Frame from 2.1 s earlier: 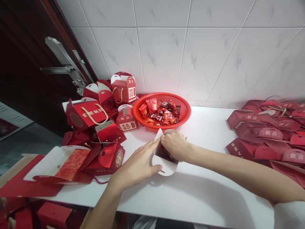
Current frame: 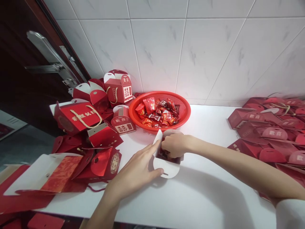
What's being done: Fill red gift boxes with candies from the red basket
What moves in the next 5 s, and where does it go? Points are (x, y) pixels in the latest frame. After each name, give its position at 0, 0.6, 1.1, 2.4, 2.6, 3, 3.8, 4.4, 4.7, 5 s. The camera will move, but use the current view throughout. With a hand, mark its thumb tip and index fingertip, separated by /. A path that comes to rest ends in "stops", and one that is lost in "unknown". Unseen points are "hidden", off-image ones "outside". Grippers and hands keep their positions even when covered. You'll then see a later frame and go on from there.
small pinkish-red gift box with white label: (167, 156) (169, 156) (169, 154) (170, 152) (171, 153) (172, 158) (174, 149) (180, 150) (181, 153) (183, 155)
bunch of red and dark wrapped candies: (165, 155) (167, 158) (167, 156) (169, 154) (168, 154) (166, 153) (174, 149) hidden hidden hidden
left hand: (162, 167)/(164, 138) (161, 170)/(161, 141) (161, 169)/(162, 140) (164, 167)/(164, 138) (164, 168)/(164, 139) (164, 171)/(164, 141) (164, 166)/(163, 137) (177, 164)/(178, 142) (175, 156)/(174, 140) (173, 150)/(169, 135)
right hand: (170, 155)/(170, 155) (172, 162)/(166, 161) (173, 158)/(168, 164) (170, 144)/(169, 149) (175, 154)/(174, 160) (181, 164)/(178, 166) (190, 141)/(182, 137) (176, 141)/(172, 133) (175, 142)/(176, 126) (179, 138)/(178, 131)

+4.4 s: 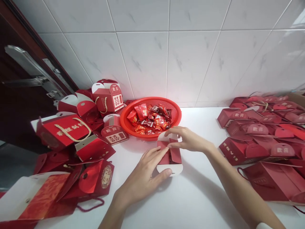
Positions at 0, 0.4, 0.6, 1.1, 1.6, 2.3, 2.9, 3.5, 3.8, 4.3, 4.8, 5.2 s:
small pinkish-red gift box with white label: (170, 156) (168, 156) (168, 157) (168, 158) (174, 156) (225, 128) stops
shiny red gift box with dark red cord handles: (92, 179) (92, 179) (92, 179) (92, 179) (92, 179) (92, 179) (92, 179) (92, 179) (93, 183) (137, 167) (147, 163) (151, 165)
left hand: (170, 170)/(170, 147) (168, 162)/(166, 146) (166, 156)/(161, 141) (168, 155)/(166, 146) (168, 147)/(169, 144) (167, 153)/(169, 150) (166, 157)/(169, 152) (83, 172)/(88, 164) (81, 180)/(87, 170) (121, 163)/(132, 153) (140, 154)/(142, 154) (141, 160)/(137, 168)
right hand: (168, 146)/(164, 139) (167, 147)/(167, 131) (171, 144)/(170, 136) (169, 151)/(170, 152) (177, 165)/(174, 150) (237, 131)/(228, 123) (224, 129)/(215, 130) (159, 149)/(154, 150) (135, 168)/(128, 165) (131, 160)/(134, 156) (162, 164)/(157, 159) (163, 171)/(155, 145)

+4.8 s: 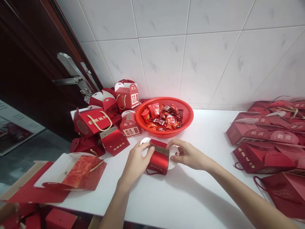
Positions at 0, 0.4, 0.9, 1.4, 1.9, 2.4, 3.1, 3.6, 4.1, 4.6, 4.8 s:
shiny red gift box with dark red cord handles: (158, 156) (161, 159) (161, 165) (165, 154) (166, 157) stops
left hand: (152, 146)/(154, 148) (154, 152)/(149, 158) (156, 179)/(153, 143) (163, 163)/(158, 131) (149, 125)/(149, 118) unknown
right hand: (172, 158)/(168, 153) (173, 164)/(167, 141) (173, 172)/(168, 148) (180, 145)/(176, 137) (170, 101)/(169, 102) (170, 108)/(169, 108) (172, 108)/(170, 110) (176, 105)/(176, 103) stops

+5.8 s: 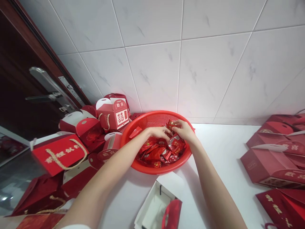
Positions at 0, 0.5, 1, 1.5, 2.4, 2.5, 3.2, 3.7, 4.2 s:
handful of small red wrapped candies: (173, 125) (172, 128) (178, 124) (178, 124) (180, 122) (179, 122) (173, 125) stops
left hand: (169, 144)/(171, 141) (168, 126)/(166, 125) (166, 122)/(164, 127) (157, 135)/(161, 134) (165, 119)/(163, 118) (165, 119)/(162, 117) (164, 120)/(167, 120) (149, 136)/(151, 133) (161, 124)/(159, 119)
right hand: (173, 127)/(172, 124) (171, 124)/(176, 123) (178, 119)/(182, 119) (178, 119)/(183, 119) (181, 117)/(186, 118) (179, 118)/(184, 118) (169, 125)/(171, 126) (171, 125)/(174, 125) (171, 125)/(174, 124)

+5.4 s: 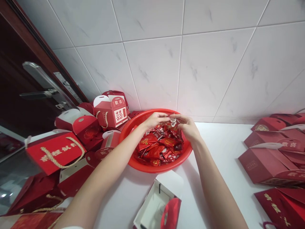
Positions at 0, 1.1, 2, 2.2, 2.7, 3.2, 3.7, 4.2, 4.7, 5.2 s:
handful of small red wrapped candies: (174, 122) (182, 118) (176, 117) (176, 117) (177, 118) (183, 118) (179, 115) (178, 116) (177, 118) (174, 121)
left hand: (172, 120)/(171, 120) (176, 125)/(175, 126) (174, 116)/(172, 113) (176, 120)/(174, 117) (174, 123)/(173, 116) (169, 144)/(170, 137) (170, 119)/(169, 114) (171, 118)/(169, 113) (171, 120)/(171, 115) (169, 123)/(169, 121)
right hand: (177, 127)/(170, 117) (182, 115)/(185, 114) (174, 117)/(174, 115) (175, 116)/(176, 116) (176, 117)/(178, 116) (182, 114)/(184, 116) (185, 112)/(186, 114) (183, 113)/(185, 115) (181, 114)/(183, 116) (177, 117)/(179, 118)

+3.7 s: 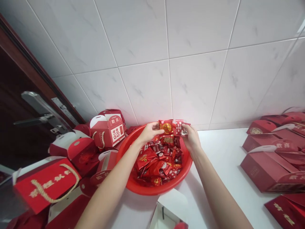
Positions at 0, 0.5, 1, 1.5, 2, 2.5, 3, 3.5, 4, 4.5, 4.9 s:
handful of small red wrapped candies: (175, 128) (174, 128) (174, 131) (171, 134) (173, 135) (175, 134) (181, 130) (182, 130) (182, 130) (176, 135) (177, 135)
large red candy packet with white and blue print: hidden hidden hidden (153, 169) (153, 169) (158, 141) (168, 127) (169, 127) (164, 129) (162, 148) (162, 148)
left hand: (167, 133)/(166, 127) (168, 131)/(166, 126) (169, 133)/(168, 128) (167, 136)/(166, 134) (152, 165)/(152, 156) (161, 130)/(166, 127) (166, 130)/(168, 127) (166, 131)/(167, 128) (161, 127)/(159, 127) (148, 140)/(147, 140) (151, 156)/(147, 151)
right hand: (180, 125)/(182, 126) (179, 125)/(181, 127) (177, 127)/(179, 128) (174, 129)/(176, 130) (172, 132)/(173, 133) (167, 133)/(169, 132) (171, 130)/(177, 128) (172, 129)/(177, 126) (171, 131)/(176, 128) (169, 139)/(171, 134) (169, 138)/(171, 134)

